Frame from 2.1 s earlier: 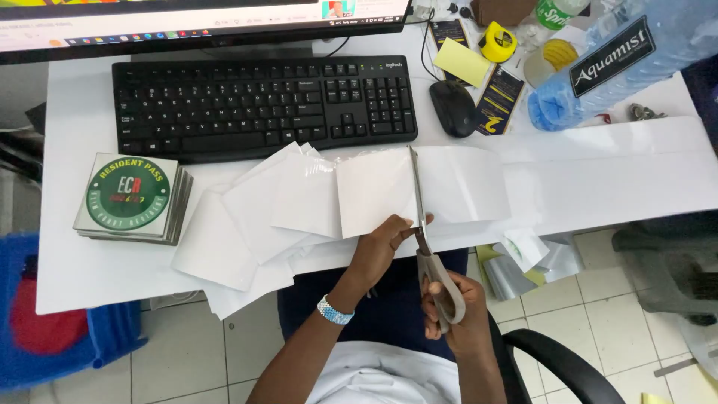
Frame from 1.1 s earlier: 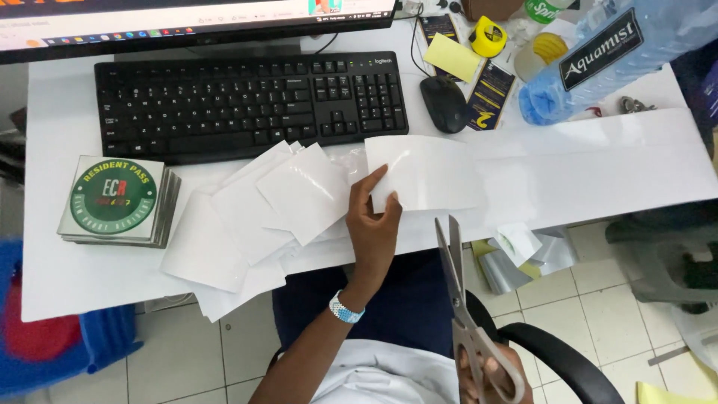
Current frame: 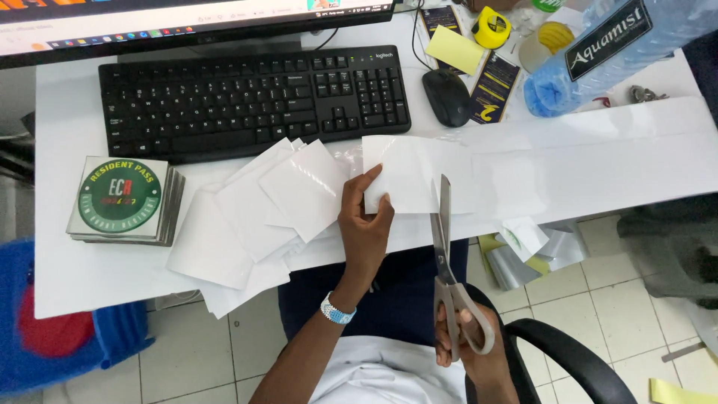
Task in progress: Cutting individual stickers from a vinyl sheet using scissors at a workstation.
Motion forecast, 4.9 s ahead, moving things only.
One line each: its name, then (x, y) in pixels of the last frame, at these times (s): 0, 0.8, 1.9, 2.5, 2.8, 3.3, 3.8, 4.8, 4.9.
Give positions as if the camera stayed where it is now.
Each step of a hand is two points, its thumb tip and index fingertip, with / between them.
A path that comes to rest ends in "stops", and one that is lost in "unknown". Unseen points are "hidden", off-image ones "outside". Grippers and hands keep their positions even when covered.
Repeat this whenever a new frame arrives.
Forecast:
left hand: (387, 197)/(379, 168) (386, 197)/(378, 168) (386, 197)/(377, 168) (387, 198)/(377, 169) (386, 197)/(377, 168) (387, 198)/(377, 169) (386, 198)/(377, 168) (390, 195)/(335, 161) (399, 196)/(374, 172)

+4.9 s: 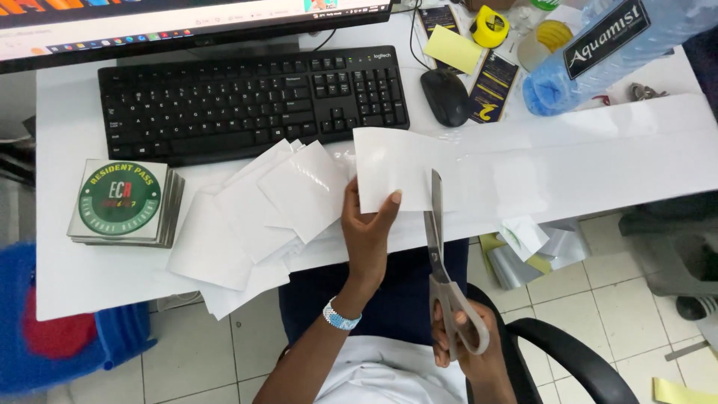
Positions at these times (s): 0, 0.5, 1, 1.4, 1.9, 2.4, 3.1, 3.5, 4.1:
grey-handled scissors: (438, 264) (421, 267) (418, 262) (418, 264) (417, 264) (417, 265) (416, 258) (416, 247) (415, 243)
white vinyl strip: (406, 171) (388, 180) stops
left hand: (396, 197)/(372, 172) (405, 196)/(406, 184) (405, 198)/(406, 185) (406, 200)/(413, 193) (404, 200)/(405, 182) (403, 203)/(408, 182) (402, 201)/(411, 191) (403, 204)/(414, 195) (403, 204)/(416, 198)
right hand: (454, 311)/(435, 318) (439, 311)/(421, 323) (433, 305)/(415, 316) (427, 309)/(416, 319) (425, 308)/(417, 318) (425, 310)/(419, 319) (423, 303)/(417, 312) (427, 289)/(415, 302) (420, 286)/(417, 300)

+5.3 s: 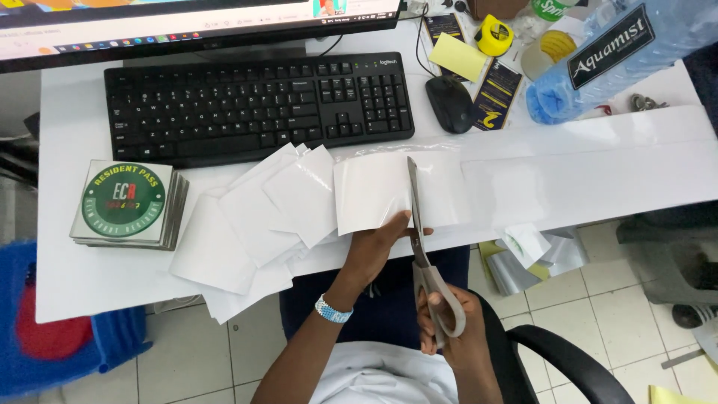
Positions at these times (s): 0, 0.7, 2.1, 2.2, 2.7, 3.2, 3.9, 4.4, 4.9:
grey-handled scissors: (420, 250) (422, 241) (430, 233) (433, 224) (419, 184) (411, 191) stops
white vinyl square: hidden hidden (327, 184) (326, 186) (326, 186) (303, 196) hidden hidden hidden
stack of white vinyl squares: (249, 230) (249, 230) (249, 230) (249, 230) (249, 230) (263, 217) (257, 223) (258, 213) (250, 183)
left hand: (409, 212)/(417, 205) (414, 217)/(423, 216) (346, 245)/(354, 226) (331, 244)/(339, 224) (264, 252)/(239, 222) (285, 249)/(242, 210) (295, 283)/(260, 245) (301, 278)/(263, 243) (272, 216)/(228, 183)
right hand: (424, 294)/(424, 308) (434, 279)/(423, 294) (415, 265)/(418, 280) (417, 258)/(416, 270) (392, 208)/(401, 202) (309, 222)/(326, 178) (283, 231)/(294, 162) (290, 216)/(302, 174) (270, 194)/(288, 151)

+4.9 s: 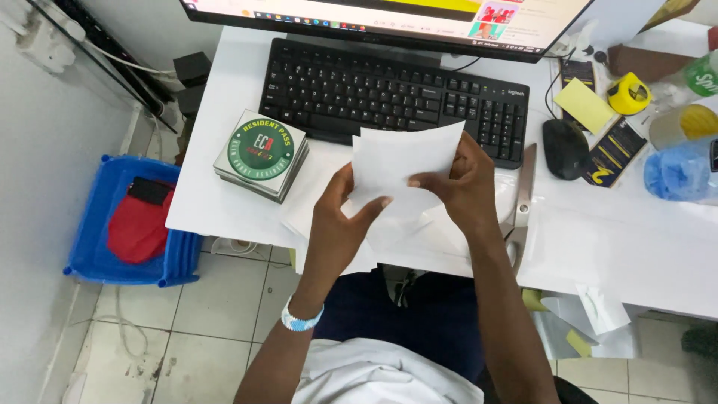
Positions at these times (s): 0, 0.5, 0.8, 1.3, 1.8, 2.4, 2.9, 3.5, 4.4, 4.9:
stack of white vinyl squares: (402, 166) (404, 193) (401, 202) (400, 199) (404, 197) (396, 198) (368, 208) (366, 215) (380, 183) (377, 189)
left hand: (398, 200)/(360, 160) (372, 209)/(366, 199) (371, 211)/(369, 182) (380, 220)/(349, 172) (386, 203)/(388, 182) (297, 240)/(289, 224) (342, 256)/(304, 219) (349, 244)/(312, 218) (359, 203)/(345, 180) (369, 207)/(358, 180)
right hand: (401, 180)/(426, 147) (409, 204)/(453, 153) (411, 208)/(430, 170) (415, 201)/(429, 170) (418, 195)/(425, 179) (422, 189)/(422, 169) (374, 211)/(414, 166) (372, 212)/(409, 170) (389, 194)/(411, 158) (398, 206)/(443, 140)

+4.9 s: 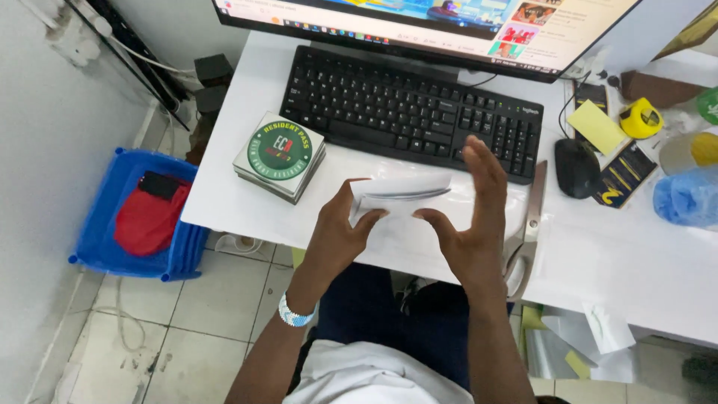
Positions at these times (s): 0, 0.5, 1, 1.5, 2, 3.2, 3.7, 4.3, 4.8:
stack of white vinyl squares: (398, 193) (397, 195) (400, 194) (403, 190) (430, 168) (377, 208) (371, 213) stops
left hand: (385, 211)/(375, 185) (385, 204)/(380, 191) (390, 202)/(382, 186) (385, 196)/(389, 165) (343, 204)/(331, 165) (345, 221)/(326, 186) (354, 228)/(326, 190) (355, 230)/(332, 201) (360, 227)/(347, 202)
right hand: (415, 212)/(465, 149) (403, 201)/(418, 172) (394, 204)/(419, 174) (400, 193)/(415, 182) (435, 180)/(449, 166) (382, 221)/(425, 187) (377, 233)/(418, 195) stops

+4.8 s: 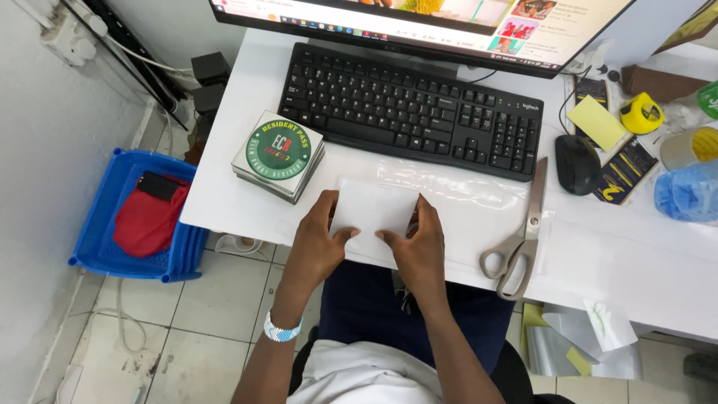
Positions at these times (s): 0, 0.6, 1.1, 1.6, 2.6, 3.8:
stack of white vinyl squares: (374, 217) (373, 216) (376, 213) (386, 191) (356, 158) (385, 214)
left hand: (360, 227)/(347, 202) (359, 225)/(339, 193) (363, 226)/(332, 183) (373, 201)/(366, 172) (344, 167)/(335, 147) (375, 207)/(344, 181)
right hand: (377, 232)/(418, 193) (378, 233)/(415, 195) (385, 217)/(398, 201) (401, 197)/(409, 183) (391, 243)/(404, 195) (422, 242)/(405, 203)

